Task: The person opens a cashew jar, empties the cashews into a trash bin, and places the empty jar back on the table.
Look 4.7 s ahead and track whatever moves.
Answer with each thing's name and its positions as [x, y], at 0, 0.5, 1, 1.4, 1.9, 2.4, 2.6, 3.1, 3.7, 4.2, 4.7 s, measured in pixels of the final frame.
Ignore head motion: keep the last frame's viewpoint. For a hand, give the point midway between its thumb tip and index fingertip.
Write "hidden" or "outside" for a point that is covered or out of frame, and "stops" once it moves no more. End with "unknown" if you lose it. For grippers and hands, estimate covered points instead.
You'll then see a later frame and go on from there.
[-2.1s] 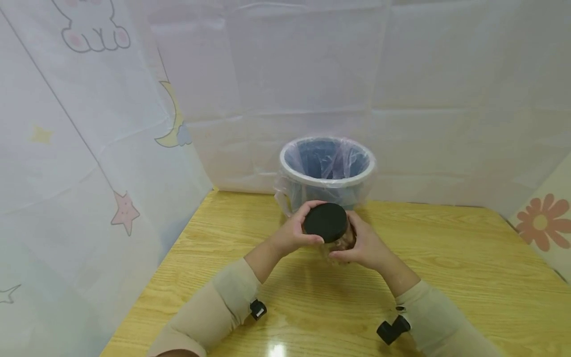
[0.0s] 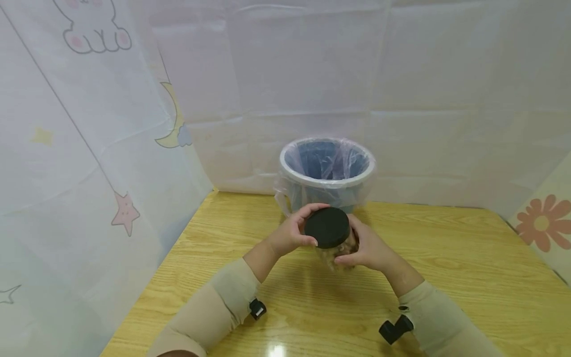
left hand: [329, 224] [329, 217] [323, 216] [324, 221] [328, 228] [330, 226] [331, 223] [331, 218] [322, 212] [327, 223] [330, 228]

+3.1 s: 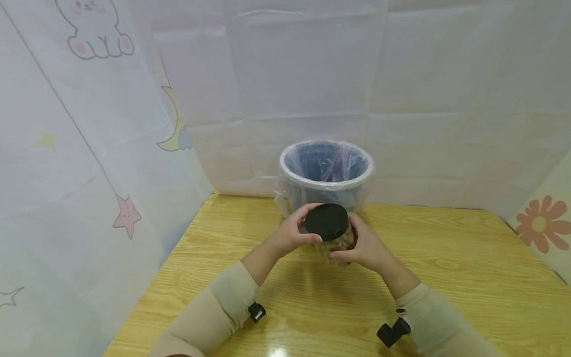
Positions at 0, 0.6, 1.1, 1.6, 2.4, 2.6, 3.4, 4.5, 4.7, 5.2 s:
black round jar lid: [327, 221] [328, 222] [327, 226] [327, 229] stops
left hand: [330, 221] [321, 214] [326, 225] [329, 230] stops

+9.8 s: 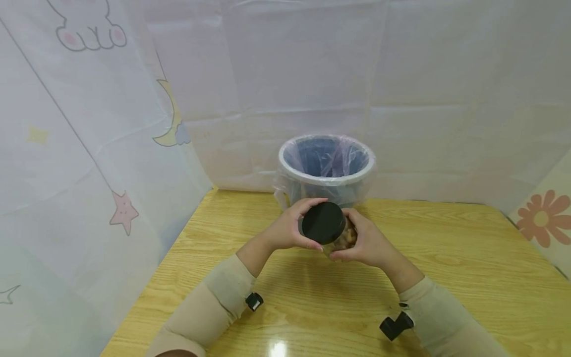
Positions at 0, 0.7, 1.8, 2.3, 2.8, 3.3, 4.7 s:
black round jar lid: [323, 223] [322, 223] [324, 230] [325, 230] [326, 223] [326, 217] [318, 212]
left hand: [331, 225] [331, 225] [328, 227] [330, 230] [329, 224] [330, 219] [323, 213]

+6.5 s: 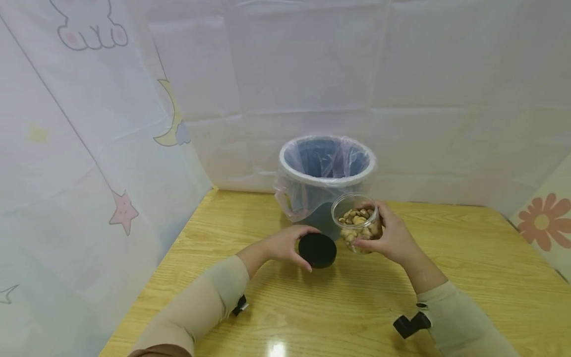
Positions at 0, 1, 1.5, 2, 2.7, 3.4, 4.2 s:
black round jar lid: [317, 250] [312, 261] [308, 266] stops
left hand: [323, 252] [318, 263] [314, 266] [313, 267] [314, 268] [321, 251] [298, 182]

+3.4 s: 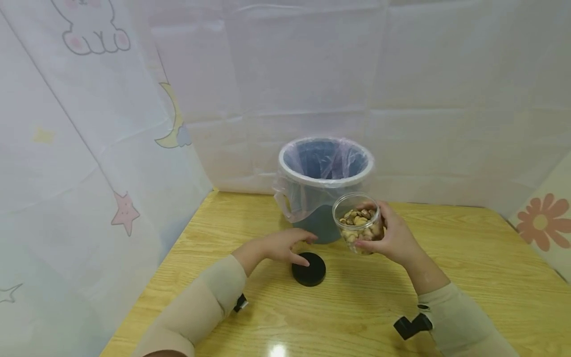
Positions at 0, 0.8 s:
left hand: [320, 251] [297, 182]

